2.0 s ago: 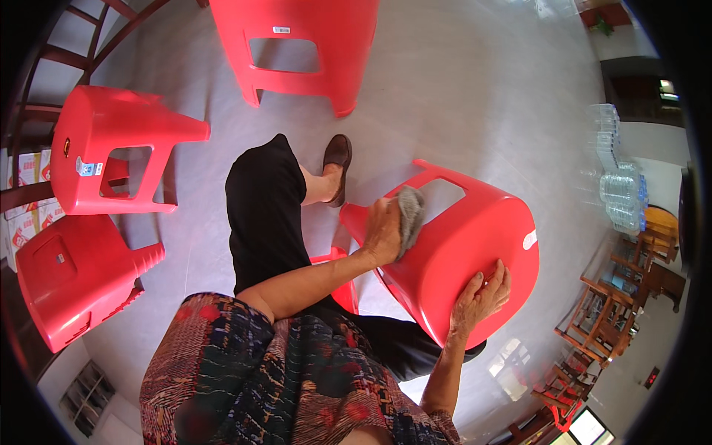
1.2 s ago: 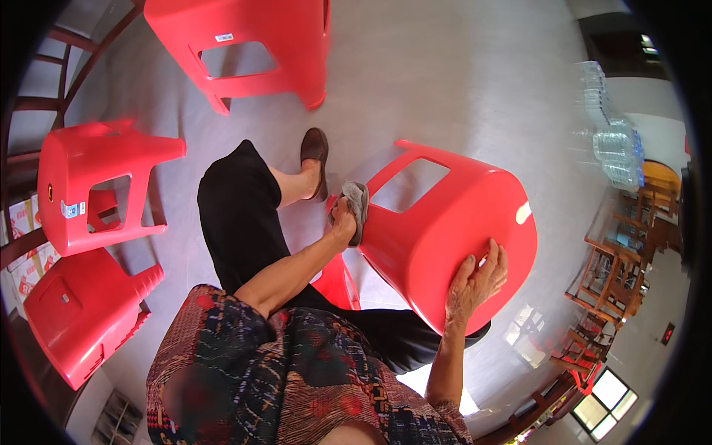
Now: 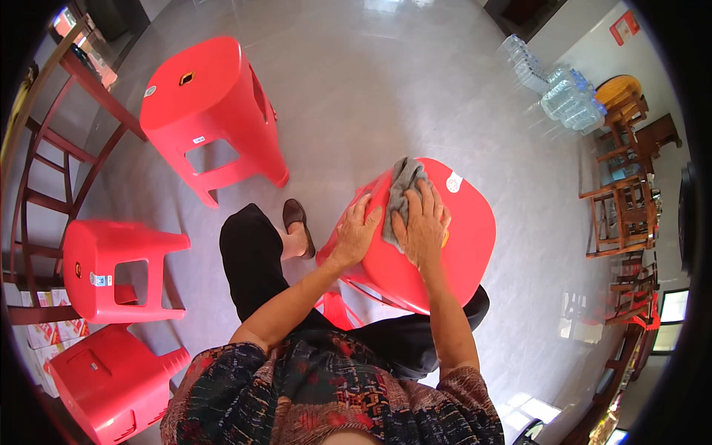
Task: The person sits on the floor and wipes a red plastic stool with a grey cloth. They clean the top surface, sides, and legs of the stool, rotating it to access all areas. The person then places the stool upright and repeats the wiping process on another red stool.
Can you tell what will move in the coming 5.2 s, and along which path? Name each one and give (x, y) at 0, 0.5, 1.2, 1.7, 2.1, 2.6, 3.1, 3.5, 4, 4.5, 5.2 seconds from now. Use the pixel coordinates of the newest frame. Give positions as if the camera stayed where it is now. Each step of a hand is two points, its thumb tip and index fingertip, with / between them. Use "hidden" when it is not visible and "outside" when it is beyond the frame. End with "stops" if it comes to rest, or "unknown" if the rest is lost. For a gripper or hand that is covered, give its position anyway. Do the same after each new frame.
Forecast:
grey cloth: (403, 195) (396, 186) (483, 285) (530, 276) (456, 250) (226, 174) (86, 130) (69, 167) (42, 204) (59, 209) (183, 190)
red plastic stool: (417, 239) (418, 237) (414, 239) (440, 205) (320, 103) (28, 296) (44, 297) (45, 285) (47, 292) (70, 278) (99, 274)
left hand: (377, 211)/(367, 195) (370, 203)/(361, 190) (391, 210)/(362, 203) (398, 218)/(379, 192) outside/(229, 377) (62, 384)/(39, 336) (40, 338)/(47, 325) (37, 336)/(46, 323) (48, 367)/(47, 351) (60, 340)/(60, 323) (72, 325)/(80, 314)
right hand: (395, 215)/(408, 192) (389, 210)/(392, 184) (481, 288)/(487, 262) (509, 245)/(506, 222) (506, 161)/(487, 115) (116, 100)/(114, 79) (79, 127)/(78, 134) (55, 164)/(55, 167) (24, 207)/(32, 195) (49, 213)/(55, 199) (183, 179)/(184, 171)

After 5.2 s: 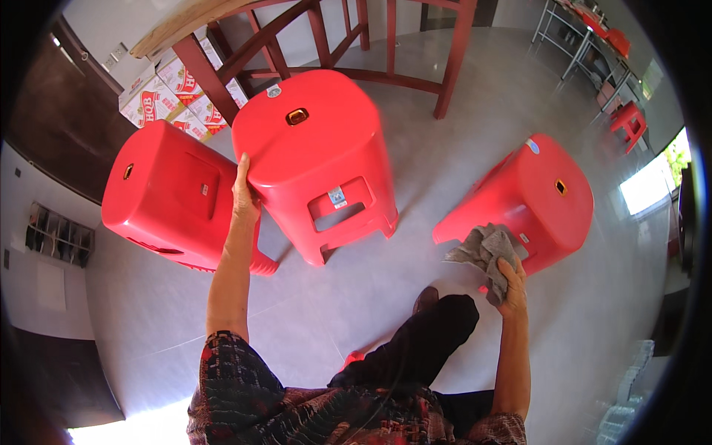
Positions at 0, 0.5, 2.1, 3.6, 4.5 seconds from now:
grey cloth: (487, 256) (519, 306) (573, 244) hidden (503, 440)
red plastic stool: (314, 156) (322, 165) (342, 192) stops
red plastic stool: (528, 206) (528, 206) (536, 201) (642, 343) (522, 401)
left hand: (246, 155)/(259, 153) (253, 159)/(258, 160) (520, 151)/(510, 157) unknown
right hand: (502, 258)/(500, 245) (533, 308)/(531, 300) (580, 223)/(573, 231) unknown

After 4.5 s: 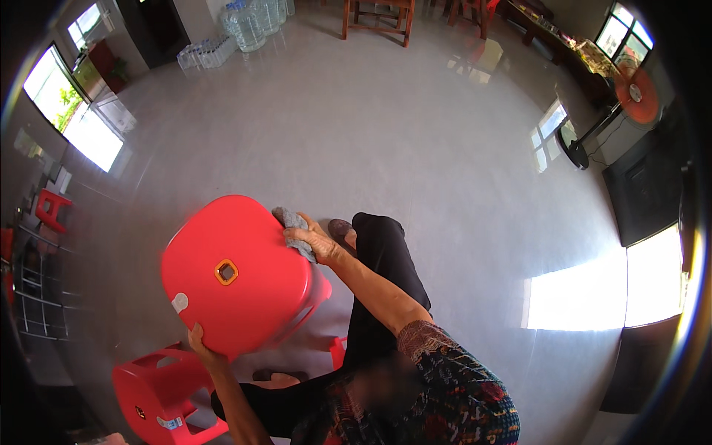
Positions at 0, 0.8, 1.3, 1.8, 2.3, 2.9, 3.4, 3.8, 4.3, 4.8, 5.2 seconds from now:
grey cloth: (295, 231) (283, 238) (252, 202) (242, 224) (222, 236) (194, 280) (204, 323) (204, 223) (196, 284) (205, 213) (254, 276)
red plastic stool: (239, 278) (234, 277) (241, 275) (235, 277) (232, 281) (225, 290) (222, 291) (223, 291) (224, 289) (233, 285) (239, 278)
left hand: (194, 325)/(202, 309) (260, 309)/(222, 290) (276, 315)/(235, 294) (273, 306)/(230, 287) (276, 306)/(227, 288) (272, 307)/(210, 295) (221, 342)/(188, 347) (255, 295)/(211, 290) (254, 296)/(216, 293) (252, 290)/(212, 287) (255, 297)/(213, 287)
right hand: (284, 232)/(288, 216) (289, 255)/(289, 222) (240, 190)/(245, 189) (273, 252)/(249, 235) (239, 265)/(220, 240) (233, 306)/(208, 293) (235, 338)/(212, 332) (199, 231)/(198, 217) (184, 285)/(193, 276) (217, 222)/(205, 209) (288, 308)/(265, 287)

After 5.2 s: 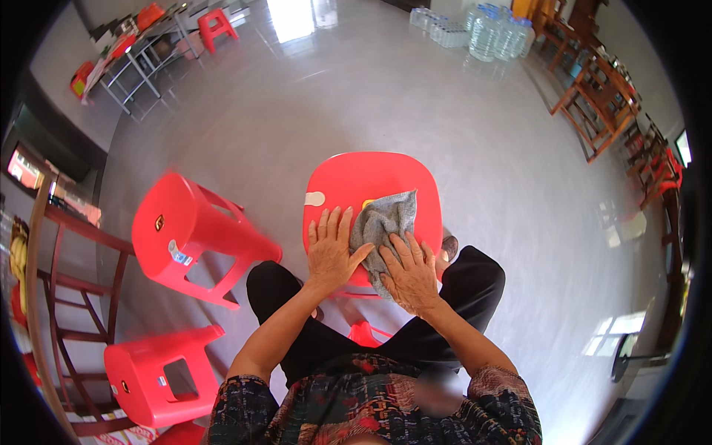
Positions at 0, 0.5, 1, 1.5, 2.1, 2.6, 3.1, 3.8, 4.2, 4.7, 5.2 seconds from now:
grey cloth: (384, 231) (400, 172) (416, 244) (371, 209) (311, 197) (406, 215) (390, 209) (386, 216) (388, 217) (380, 235) (378, 225)
red plastic stool: (373, 222) (377, 224) (371, 221) (372, 218) (361, 222) (359, 225) (357, 223) (358, 225) (361, 225) (360, 226) (366, 221)
left hand: (370, 245)/(348, 210) (365, 246)/(352, 216) (359, 243)/(349, 215) (365, 246)/(340, 210) (368, 242)/(333, 209) (340, 221)/(322, 208) (359, 224)/(340, 214) (357, 221)/(341, 215) (353, 223)/(341, 217) (345, 227)/(323, 210) (342, 232)/(318, 211)
right hand: (383, 274)/(385, 246) (407, 190)/(417, 171) (410, 264)/(430, 253) (372, 241)/(380, 210) (337, 218)/(321, 207) (408, 227)/(409, 209) (394, 220)/(381, 206) (383, 218)/(383, 209) (372, 209)/(386, 210) (385, 241)/(372, 224) (376, 226)/(373, 201)

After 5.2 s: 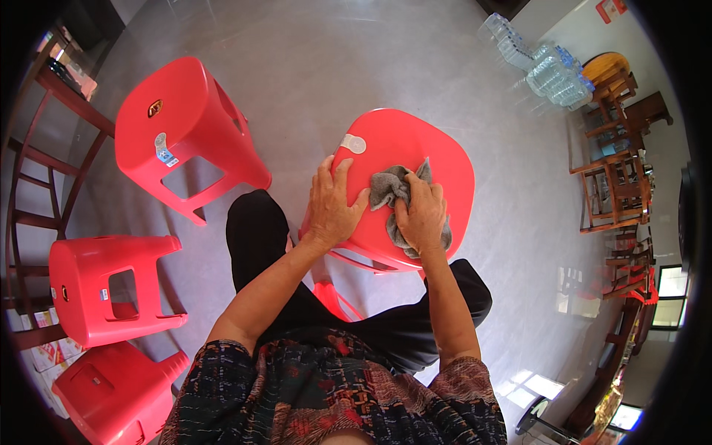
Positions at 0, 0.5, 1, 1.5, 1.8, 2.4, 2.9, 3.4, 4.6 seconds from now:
grey cloth: (403, 200) (405, 201) (387, 193) (368, 156) (330, 187) (420, 194) (399, 135) (452, 206) (407, 217)
red plastic stool: (395, 191) (397, 192) (389, 190) (380, 191) (389, 192) (390, 188) (402, 190) stops
left hand: (363, 192)/(348, 159) (362, 188)/(350, 160) (355, 184)/(336, 159) (351, 175)/(331, 154) (302, 142)/(324, 148) (365, 183)/(340, 148) (363, 188)/(349, 152) (362, 184)/(350, 148) (360, 179)/(333, 145)
right hand: (400, 200)/(408, 174) (401, 207)/(395, 188) (386, 186)/(382, 169) (364, 146)/(353, 135) (332, 212)/(323, 197) (408, 188)/(410, 172) (392, 115)/(394, 106) (461, 190)/(467, 184) (403, 221)/(401, 199)

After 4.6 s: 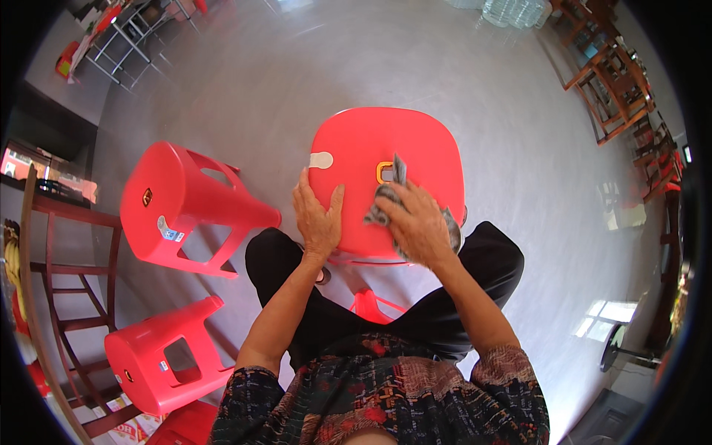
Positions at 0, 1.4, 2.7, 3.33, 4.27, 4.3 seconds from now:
grey cloth: (398, 209) (367, 142) (334, 199) (443, 161) (433, 137) (434, 136)
left hand: (342, 190)/(305, 169) (346, 195)/(312, 173) (282, 188)/(309, 174) (424, 250)/(418, 192) (406, 264)/(413, 197) (406, 263)/(413, 197)
right hand: (397, 214)/(385, 195) (363, 141)/(343, 121) (320, 207)/(310, 193) (441, 145)/(442, 132) (433, 121)/(427, 115) (434, 121)/(427, 117)

